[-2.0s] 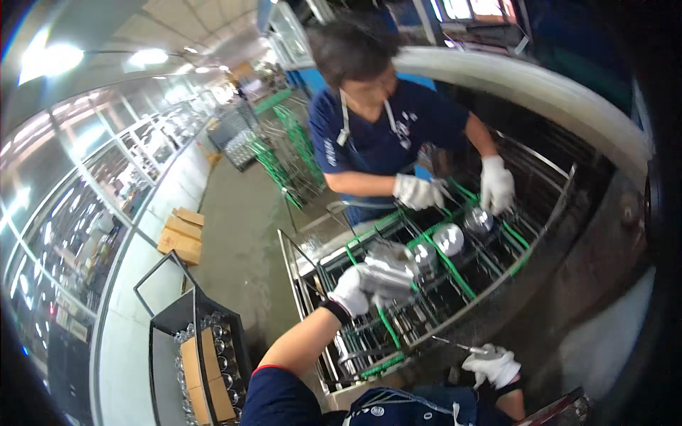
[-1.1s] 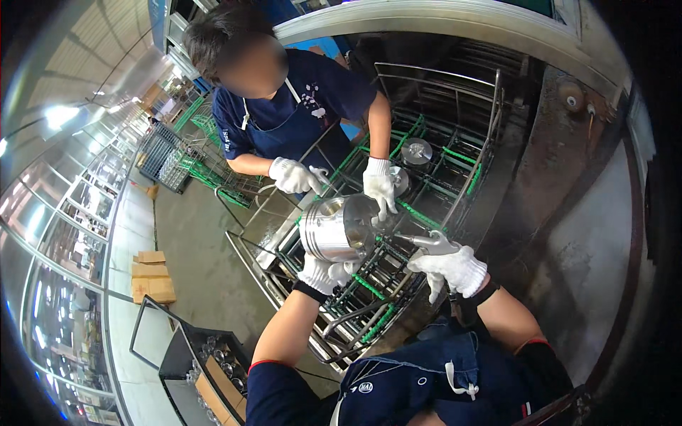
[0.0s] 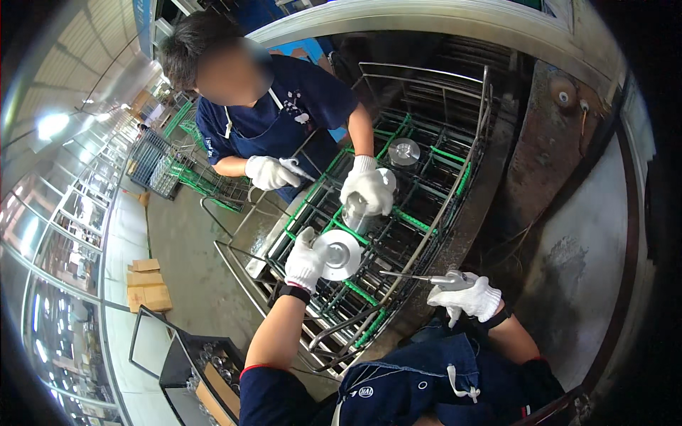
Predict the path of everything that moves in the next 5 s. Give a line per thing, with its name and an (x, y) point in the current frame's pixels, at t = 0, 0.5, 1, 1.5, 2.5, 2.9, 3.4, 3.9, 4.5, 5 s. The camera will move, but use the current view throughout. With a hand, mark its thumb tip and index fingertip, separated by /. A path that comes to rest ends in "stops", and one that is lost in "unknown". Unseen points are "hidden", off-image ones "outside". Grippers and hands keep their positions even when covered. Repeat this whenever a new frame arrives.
shiny metal piston: (337, 256) (329, 257) (332, 271) (333, 272) (338, 275) stops
shiny metal piston: (385, 181) (385, 181) (385, 181) (385, 181) (385, 181) (385, 181) (385, 181) (385, 181) (407, 181) (421, 170)
metal air blow gun: (450, 280) (465, 281) (412, 271) (377, 254) (420, 253) (446, 228) (447, 236) (492, 272) (485, 248) (451, 222)
left hand: (326, 246)/(313, 232) (336, 250)/(328, 249) (365, 296)/(362, 293) (345, 298)/(332, 286) (319, 322)/(299, 312) (317, 321)/(302, 316) (317, 316)/(301, 311) (367, 204)/(351, 205) (395, 186)/(382, 185) (420, 168)/(405, 162)
right hand: (435, 297)/(433, 299) (449, 301)/(449, 299) (410, 278)/(422, 272) (385, 260)/(391, 252) (418, 262)/(426, 258) (440, 251)/(442, 244) (444, 255)/(446, 249) (477, 286)/(481, 285) (462, 257)/(467, 255) (435, 229)/(440, 231)

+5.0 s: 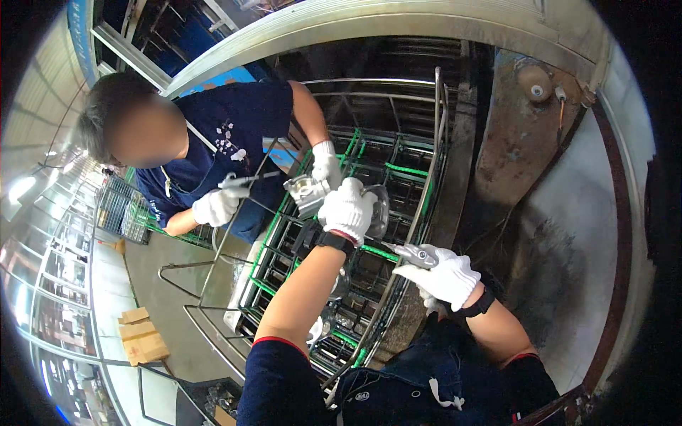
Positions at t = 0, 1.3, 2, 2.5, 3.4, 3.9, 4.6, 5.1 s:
shiny metal piston: (369, 211) (351, 232) stops
metal air blow gun: (416, 256) (415, 251) (408, 250) (397, 245) (416, 235) (399, 298) (584, 120) (550, 167)
left hand: (372, 195)/(355, 190) (343, 222)/(330, 224) (261, 316)/(239, 295) (303, 397)/(258, 373) (313, 390)/(269, 368) (313, 387)/(271, 362) (290, 395)/(266, 379) (311, 397)/(268, 377)
right hand: (398, 270)/(405, 265) (413, 272)/(429, 270) (408, 267)/(418, 265) (400, 276)/(407, 268) (419, 264)/(405, 251) (398, 325)/(388, 310) (561, 119)/(572, 106) (501, 226)/(506, 225)

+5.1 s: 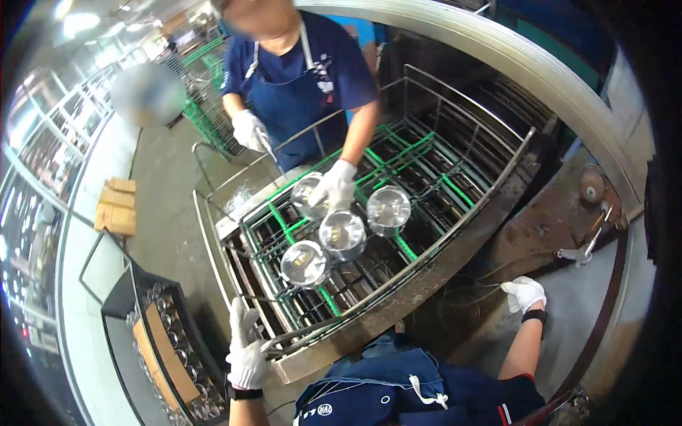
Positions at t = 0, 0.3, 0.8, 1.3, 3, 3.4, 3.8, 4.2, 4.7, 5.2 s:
shiny metal piston: (305, 264) (305, 264) (305, 264) (293, 262) outside outside (165, 419) (175, 397) (178, 392) (174, 391)
shiny metal piston: (343, 234) (343, 234) (343, 234) (337, 230) hidden (151, 377) (149, 368) (179, 371) (181, 371) (166, 372)
shiny metal piston: (388, 210) (388, 210) (388, 210) (379, 200) hidden (121, 353) (133, 356) (165, 366) (170, 370) (157, 374)
left hand: (267, 343)/(236, 302) (270, 338)/(245, 300) (284, 339)/(259, 302) (324, 287)/(313, 283) outside outside (167, 410)/(174, 414) (181, 391)/(185, 394) (189, 388)/(187, 388) (202, 399)/(205, 397)
right hand: (506, 285)/(509, 287) (419, 244)/(433, 216) (354, 239)/(373, 205) (361, 223)/(370, 218) (160, 341)/(145, 322) (150, 353)/(140, 345) (151, 363)/(150, 363) (178, 371)/(182, 370) (182, 375)/(184, 375) (148, 363)/(147, 353)

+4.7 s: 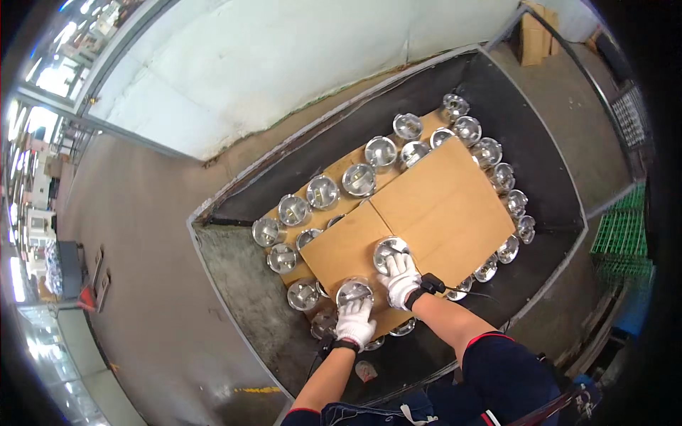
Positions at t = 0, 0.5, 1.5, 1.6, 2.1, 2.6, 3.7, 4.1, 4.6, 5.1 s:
shiny metal piston: hidden hidden outside outside outside hidden (457, 222) (431, 228) (443, 234) (443, 234)
left hand: (371, 324)/(363, 301) (370, 389)/(364, 362) (422, 365)/(414, 351) (444, 378)/(440, 360) (472, 377)/(471, 354) (437, 327)/(428, 314) (439, 356)/(436, 348) (442, 356)/(439, 350) (434, 349)/(432, 341) (542, 305)/(535, 294)
right hand: (388, 287)/(383, 275) (449, 368)/(465, 339) outside outside outside unknown

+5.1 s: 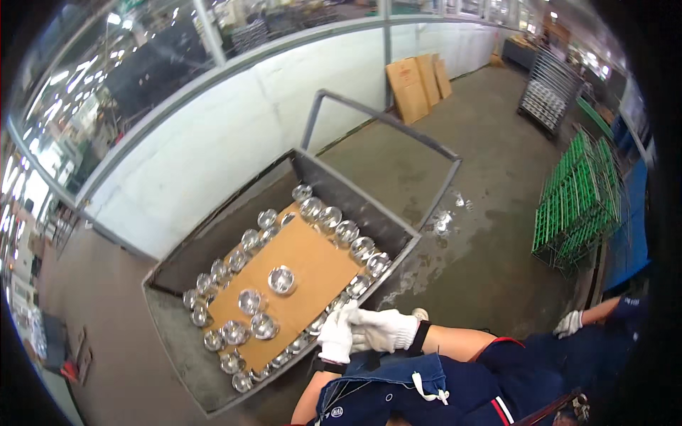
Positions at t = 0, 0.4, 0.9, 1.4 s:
left hand: (345, 310)/(347, 306) (357, 222)/(355, 232) (523, 200)/(516, 203) (544, 174)/(547, 184)
right hand: (354, 311)/(337, 323) (469, 294)/(463, 278) (520, 232)/(529, 228) (560, 185)/(558, 191)

